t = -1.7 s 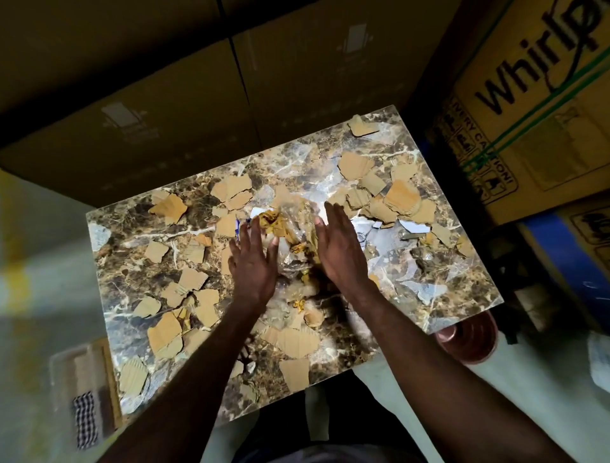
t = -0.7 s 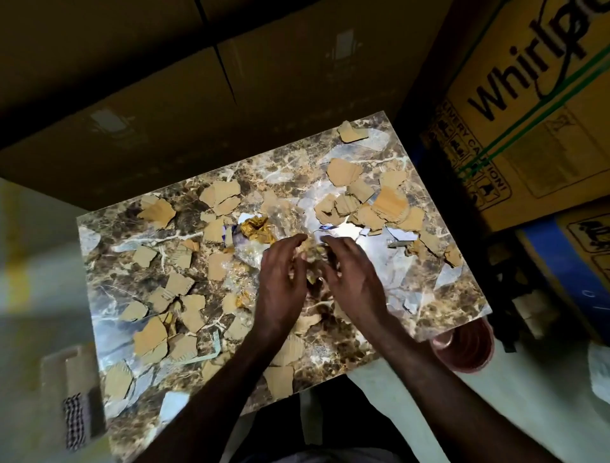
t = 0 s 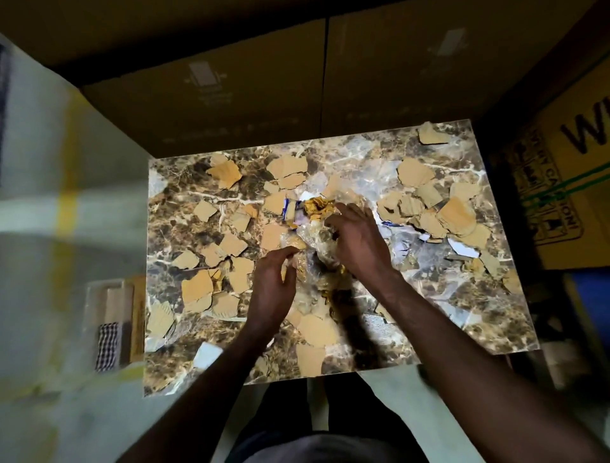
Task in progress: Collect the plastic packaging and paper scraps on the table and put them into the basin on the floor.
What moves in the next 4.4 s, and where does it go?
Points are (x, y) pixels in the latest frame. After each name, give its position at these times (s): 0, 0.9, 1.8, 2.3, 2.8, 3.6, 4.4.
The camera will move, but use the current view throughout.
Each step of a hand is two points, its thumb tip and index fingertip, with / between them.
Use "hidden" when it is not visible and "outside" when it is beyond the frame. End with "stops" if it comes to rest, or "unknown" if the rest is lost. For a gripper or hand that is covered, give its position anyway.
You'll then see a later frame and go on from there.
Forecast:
crumpled clear plastic packaging: (322, 246) (331, 236) (331, 236) (331, 236) (331, 236) (321, 239) (313, 244)
bent pale packing strap: (234, 319) (234, 319) (234, 319) (234, 319) (234, 319) (243, 298) (286, 306)
tapered tan cardboard scrap: (310, 360) (310, 360) (310, 360) (304, 355) (298, 306) (303, 312) (303, 312)
oblong tan cardboard scrap: (317, 330) (321, 322) (340, 295) (333, 300) stops
left hand: (292, 262)/(295, 248) (278, 327)/(279, 307) (305, 317)/(314, 307) (280, 356)/(286, 351) (262, 351)/(243, 331) (295, 313)/(268, 283) (225, 302)/(196, 293)
right hand: (348, 247)/(327, 222) (314, 358)/(298, 324) (343, 334)/(336, 311) (322, 383)/(306, 376) (320, 330)/(294, 311) (307, 256)/(311, 215) (303, 260)/(309, 218)

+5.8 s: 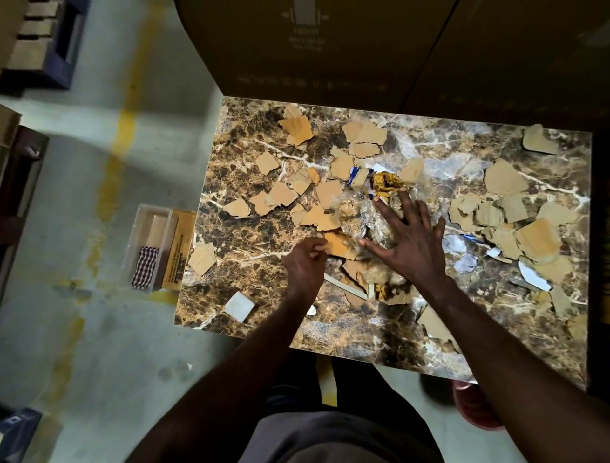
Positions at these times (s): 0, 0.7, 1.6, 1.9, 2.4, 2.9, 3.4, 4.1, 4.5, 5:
white square paper scrap: (239, 306) (238, 306) (318, 247) (327, 248) stops
pale ribbed cardboard scrap: (202, 259) (202, 259) (202, 259) (202, 259) (202, 259) (202, 259) (259, 239) (323, 241) (323, 241) hidden
left hand: (324, 251)/(323, 242) (246, 304)/(233, 289) (319, 250)/(304, 222) (292, 327)/(276, 295) (334, 297)/(318, 270) (270, 273)/(253, 251) (274, 251)/(247, 236) (302, 234)/(284, 209) (282, 201)/(276, 178) (326, 220)/(318, 194)

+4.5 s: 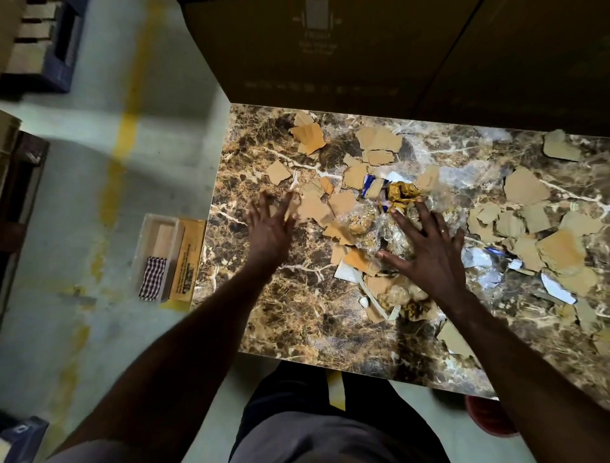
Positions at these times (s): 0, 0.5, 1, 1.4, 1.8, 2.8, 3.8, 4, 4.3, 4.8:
small square cardboard scrap: (277, 172) (277, 172) (277, 172) (277, 172) (277, 172) (277, 172) (277, 172) (277, 172) (282, 171) (334, 229)
left hand: (295, 213)/(288, 189) (341, 233)/(332, 206) (343, 235)/(349, 218) (324, 186)/(314, 168) (350, 204)/(356, 195) (335, 234)/(339, 217) (325, 238)/(326, 232) (289, 211)/(291, 201) (285, 195)/(274, 167) (318, 221)/(349, 206)

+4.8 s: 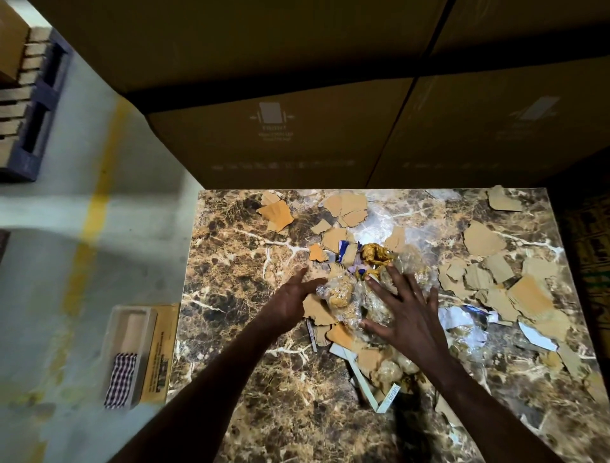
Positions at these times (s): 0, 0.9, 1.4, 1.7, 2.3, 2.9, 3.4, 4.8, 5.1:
jagged orange cardboard scrap: (276, 214) (276, 214) (276, 214) (283, 211) (333, 256) hidden hidden hidden hidden
crumpled golden tape wad: (376, 254) (376, 254) (376, 254) (376, 254) (376, 254) (386, 229) (392, 244) (391, 260) (395, 256)
left hand: (295, 297)/(324, 278) (312, 252)/(336, 221) (323, 261)/(345, 237) (286, 218)/(281, 193) (321, 265)/(337, 232) (390, 226)/(388, 216) (394, 235)/(399, 223) (400, 243)/(397, 248) (416, 239)/(415, 222)

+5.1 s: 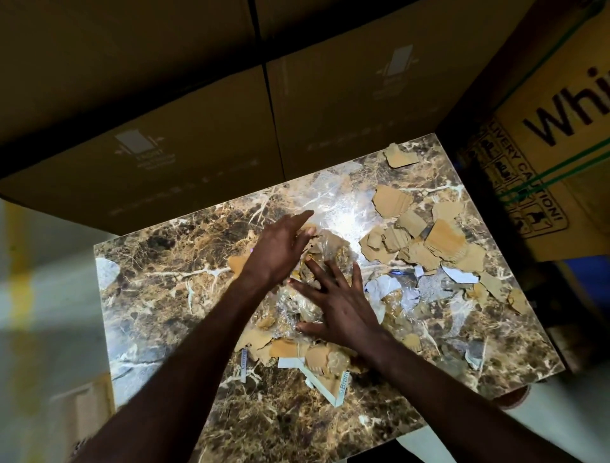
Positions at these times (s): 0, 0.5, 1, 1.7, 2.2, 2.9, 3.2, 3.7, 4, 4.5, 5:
notched tan cardboard scrap: (399, 157) (399, 157) (399, 157) (399, 157) (399, 157) (351, 209) (350, 231) (356, 236) (356, 236) hidden hidden
rounded tan cardboard scrap: (391, 201) (391, 201) (391, 201) (366, 243) (362, 246) (362, 246) (362, 246) (362, 246) hidden hidden hidden
large orange cardboard scrap: (446, 240) (446, 240) (446, 240) (446, 240) (446, 240) (446, 240) (446, 240) (412, 243) (376, 249) (375, 248) (375, 260)
left hand: (314, 228)/(313, 210) (321, 290)/(292, 250) (336, 303)/(310, 266) (334, 303)/(307, 270) (333, 302)/(306, 269) (332, 302)/(304, 269) (332, 301)/(304, 268) (332, 300)/(303, 267) (331, 301)/(302, 268) stops
right hand: (297, 324)/(293, 276) (351, 257)/(352, 228) (357, 252)/(358, 265) (369, 263)/(363, 232) (383, 224)/(369, 211) (356, 229)/(340, 220) (361, 237)/(342, 228) (417, 256)/(411, 234) (393, 256)/(379, 250) (396, 246)/(388, 236) (473, 264)/(484, 248)

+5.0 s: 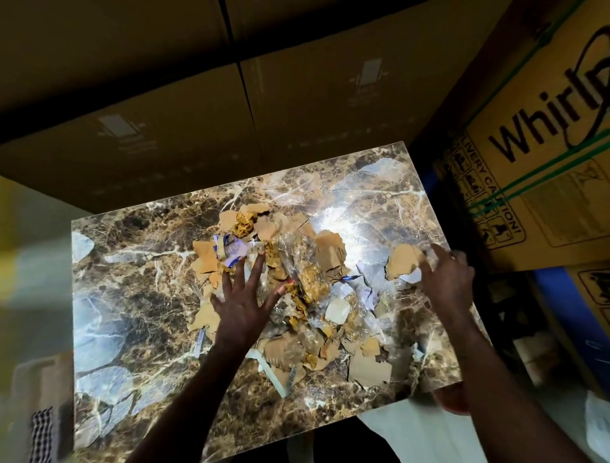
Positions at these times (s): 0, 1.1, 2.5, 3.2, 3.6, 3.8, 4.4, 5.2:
crumpled clear plastic packaging: (300, 284) (300, 284) (300, 284) (300, 284) (300, 284) (300, 284) (300, 284) (280, 260)
jagged beige cardboard scrap: (369, 369) (369, 369) (369, 369) (369, 369) (348, 354) (345, 345) (334, 321) hidden
left hand: (281, 287)/(259, 254) (275, 285)/(258, 253) (276, 287)/(259, 256) (273, 288)/(257, 255) (273, 287)/(256, 255) (274, 287)/(256, 254) (266, 281)/(248, 250) (250, 250)/(244, 240)
right hand: (424, 262)/(436, 249) (363, 261)/(358, 256) (393, 302)/(392, 287) (359, 315)/(363, 307) (356, 362)/(383, 335) (328, 365)/(362, 319) (343, 328)/(354, 304) (291, 256)/(310, 229)

